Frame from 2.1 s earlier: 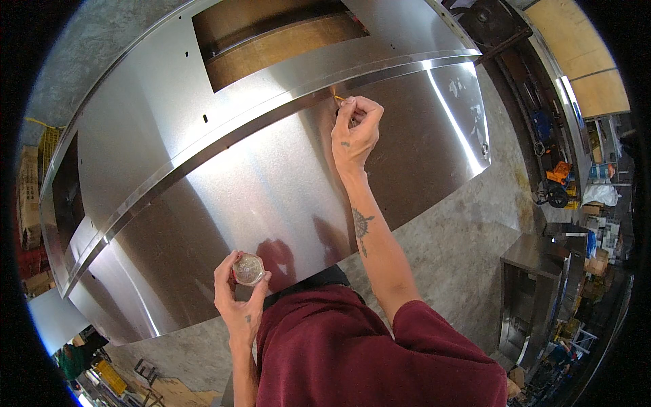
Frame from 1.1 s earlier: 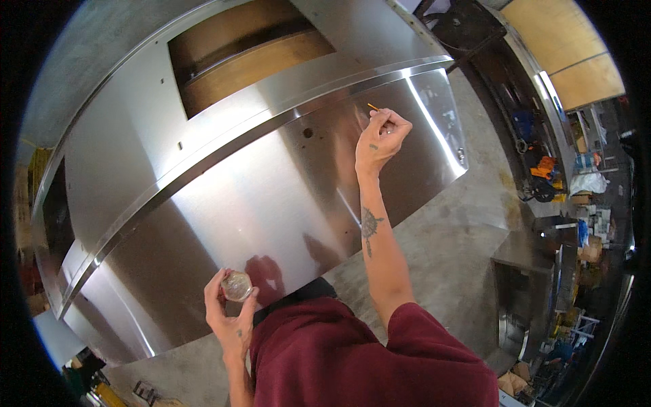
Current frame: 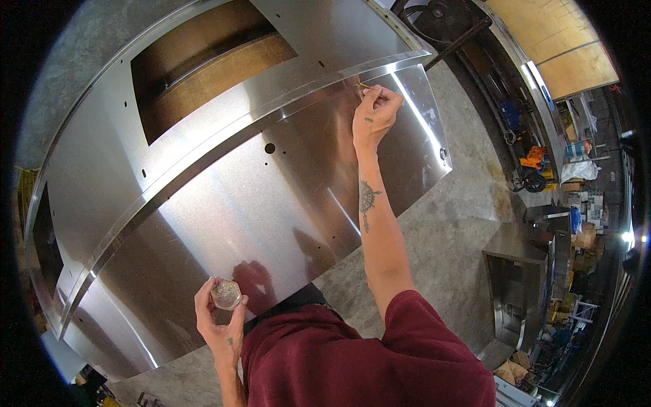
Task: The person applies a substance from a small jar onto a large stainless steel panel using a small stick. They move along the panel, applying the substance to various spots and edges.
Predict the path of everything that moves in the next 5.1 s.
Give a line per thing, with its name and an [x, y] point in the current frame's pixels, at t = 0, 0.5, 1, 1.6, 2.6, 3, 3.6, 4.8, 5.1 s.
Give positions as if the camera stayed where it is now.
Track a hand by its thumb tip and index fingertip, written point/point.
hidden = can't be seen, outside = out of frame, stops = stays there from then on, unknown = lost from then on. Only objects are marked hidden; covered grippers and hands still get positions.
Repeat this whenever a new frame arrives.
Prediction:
small round jar with red label: [226, 295] [228, 296] [228, 298] [231, 304] [298, 339] [318, 306] [377, 208] [374, 194] [373, 197]
thin yellow stick: [364, 85] [365, 86] [364, 86] [322, 162] [309, 355] [411, 267] [435, 91] [417, 77] [417, 77]
left hand: [243, 300]/[213, 279] [244, 301]/[214, 279] [245, 303]/[213, 281] [248, 311]/[217, 290] [308, 338]/[286, 335] [330, 308]/[309, 295] [391, 217]/[364, 189] [389, 200]/[359, 177] [388, 204]/[358, 182]
right hand: [375, 87]/[379, 92] [376, 87]/[379, 92] [374, 87]/[379, 91] [341, 167]/[345, 169] [321, 352]/[325, 350] [423, 271]/[424, 265] [438, 96]/[441, 97] [422, 81]/[425, 84] [421, 82]/[424, 84]

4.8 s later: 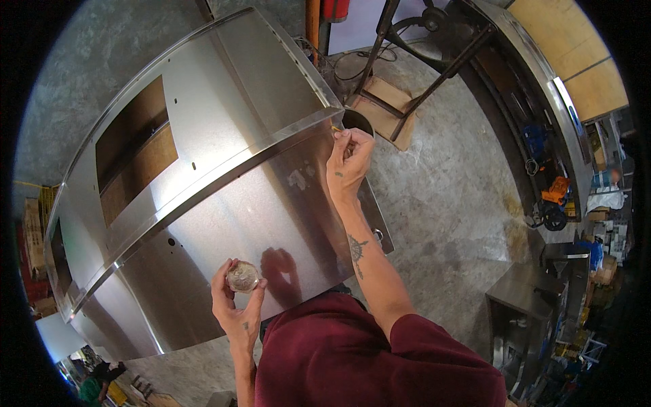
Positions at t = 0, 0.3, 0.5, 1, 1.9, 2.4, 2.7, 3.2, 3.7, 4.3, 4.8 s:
small round jar with red label: [242, 277] [244, 279] [244, 280] [237, 287] [263, 293] [335, 218] [339, 201] [346, 188] [349, 184] [352, 186] [354, 190]
thin yellow stick: [337, 128] [336, 128] [341, 130] [270, 270] [299, 287] [367, 121] [330, 110] [319, 111] stops
left hand: [262, 283]/[228, 261] [262, 285]/[229, 264] [262, 286]/[228, 265] [253, 296]/[223, 274] [279, 300]/[249, 279] [354, 225]/[314, 202] [358, 208]/[320, 184] [364, 199]/[329, 171] [369, 195]/[333, 168] [372, 197]/[336, 170] [374, 200]/[338, 173]
right hand: [343, 133]/[349, 135] [342, 133]/[348, 135] [348, 136]/[353, 137] [285, 271]/[293, 268] [316, 290]/[322, 284] [381, 123]/[377, 125] [343, 108]/[340, 113] [330, 109]/[327, 114] stops

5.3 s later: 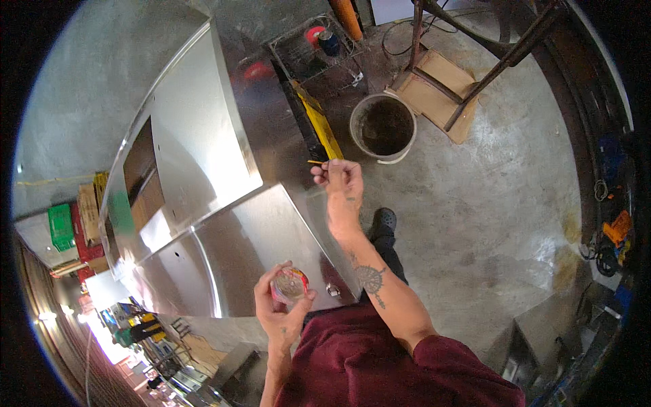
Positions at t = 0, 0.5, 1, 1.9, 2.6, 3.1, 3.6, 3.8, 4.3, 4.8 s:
small round jar with red label: [290, 285] [271, 321] [281, 344] [339, 354] [340, 366] [347, 368] stops
thin yellow stick: [316, 162] [357, 236] [275, 357] [327, 344] [326, 334] [336, 339] [331, 314] [325, 293] [332, 269] hidden
left hand: [313, 295]/[273, 267] [288, 323]/[254, 310] [297, 344]/[264, 341] [356, 344]/[320, 358] [352, 358]/[324, 371] [359, 359]/[331, 373] stops
right hand: [333, 160]/[331, 164] [372, 236]/[374, 233] [282, 356]/[276, 354] [332, 340]/[330, 333] [329, 330]/[330, 326] [341, 333]/[340, 329] [337, 309]/[333, 305] [331, 290]/[329, 285] [334, 267]/[327, 268] [334, 261]/[327, 261]

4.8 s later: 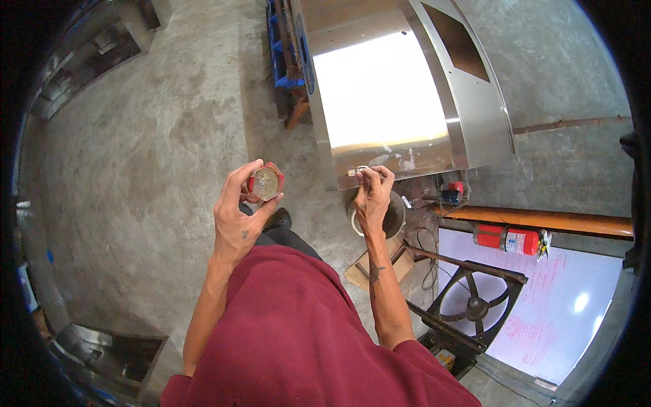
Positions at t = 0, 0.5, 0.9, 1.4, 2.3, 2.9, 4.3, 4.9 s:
small round jar with red label: [265, 182] [263, 182] [261, 184] [261, 183] [264, 181] [265, 181] [273, 184] [294, 190]
thin yellow stick: hidden hidden hidden hidden hidden hidden [383, 163] [304, 187]
left hand: [277, 198]/[261, 162] [274, 197]/[258, 162] [272, 198]/[256, 163] [271, 197]/[255, 163] [276, 197]/[258, 161] [278, 196]/[261, 161] [284, 199]/[270, 163] [302, 207]/[292, 166]
right hand: [361, 176]/[364, 170] [361, 175]/[364, 170] [362, 175]/[364, 170] [362, 176]/[364, 170] [361, 176]/[364, 170] [360, 176]/[364, 171] [395, 170]/[395, 168] [313, 193]/[315, 184]

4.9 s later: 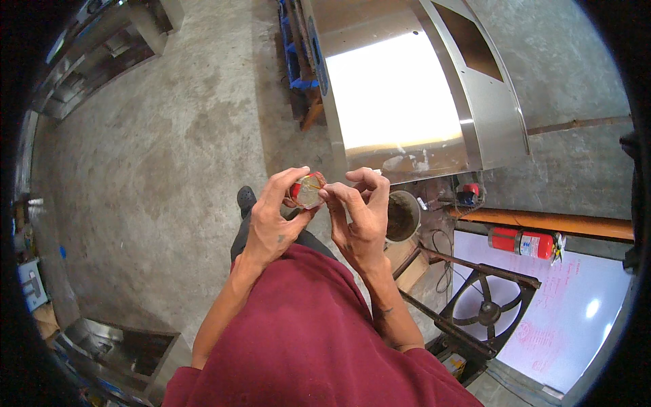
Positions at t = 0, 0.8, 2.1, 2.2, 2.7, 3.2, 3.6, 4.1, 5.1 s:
small round jar with red label: [307, 191] [302, 191] [300, 190] [300, 189] [300, 188] [300, 187] [303, 187] [302, 186] [277, 131]
thin yellow stick: [316, 189] [389, 169] [385, 170] [385, 170] [385, 171] [385, 170] [385, 169] [385, 170] [386, 118]
left hand: [315, 208]/[305, 168] [310, 209]/[299, 172] [307, 205]/[295, 169] [307, 206]/[296, 169] [309, 205]/[297, 168] [308, 203]/[297, 167] [310, 203]/[299, 166] [309, 202]/[300, 165] [285, 145]/[274, 110]
right hand: [326, 195]/[327, 186] [402, 168]/[403, 170] [396, 169]/[399, 169] [396, 169]/[399, 169] [396, 170]/[399, 169] [396, 170]/[399, 169] [396, 169]/[398, 168] [395, 170]/[398, 169] [401, 119]/[401, 121]

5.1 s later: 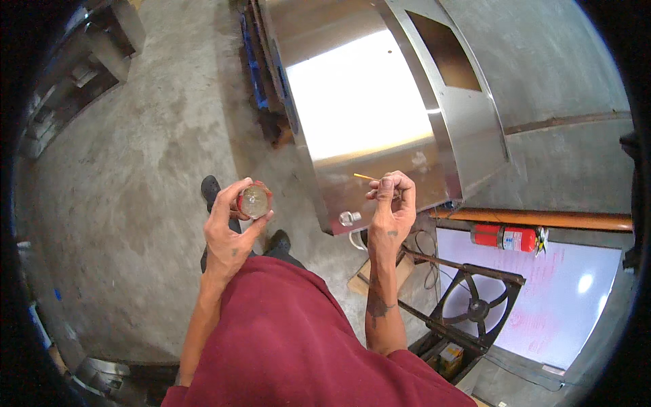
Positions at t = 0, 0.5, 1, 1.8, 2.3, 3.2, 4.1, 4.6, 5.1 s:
small round jar with red label: [253, 201] [178, 59] outside outside outside hidden outside stops
thin yellow stick: [366, 177] [187, 34] outside outside outside stops
left hand: [264, 213]/[247, 180] [185, 74]/[176, 39] [187, 7]/outside outside outside unknown
right hand: [383, 178]/[382, 179] [201, 30]/[205, 22] outside outside outside stops

